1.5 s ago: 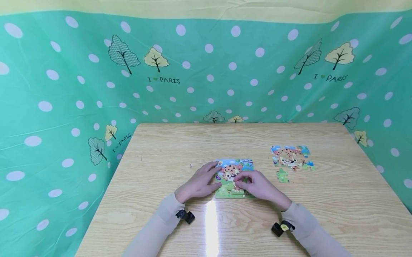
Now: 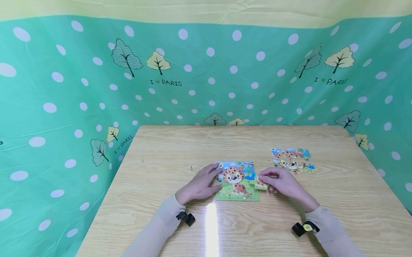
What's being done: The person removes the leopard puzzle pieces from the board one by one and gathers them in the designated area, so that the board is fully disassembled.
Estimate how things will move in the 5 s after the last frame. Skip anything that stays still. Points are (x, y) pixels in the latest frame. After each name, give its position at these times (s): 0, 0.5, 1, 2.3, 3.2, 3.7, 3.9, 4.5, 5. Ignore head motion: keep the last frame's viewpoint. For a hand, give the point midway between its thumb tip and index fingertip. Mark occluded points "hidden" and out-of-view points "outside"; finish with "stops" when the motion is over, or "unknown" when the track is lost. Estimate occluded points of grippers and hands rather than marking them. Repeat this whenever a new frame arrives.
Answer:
puzzle piece with orange leopard body: (261, 183) (270, 180) (278, 179) (299, 179) stops
right hand: (258, 179) (268, 174) (276, 172) (302, 173) (300, 175) (296, 172) (290, 173) (272, 177) (257, 184)

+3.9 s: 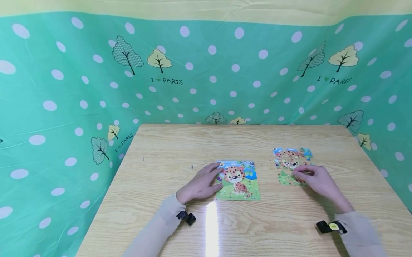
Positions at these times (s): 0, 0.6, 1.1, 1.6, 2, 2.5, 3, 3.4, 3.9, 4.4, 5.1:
green corner puzzle piece with leopard tail: (253, 191) (253, 191) (253, 191) (252, 191) (251, 191) (251, 191) (251, 189) (253, 188) (260, 187) (272, 186) (291, 180)
right hand: (292, 173) (273, 176) (258, 184) (250, 191) (250, 193) (251, 189) (252, 186) (255, 184) (263, 183) (275, 181) (296, 174)

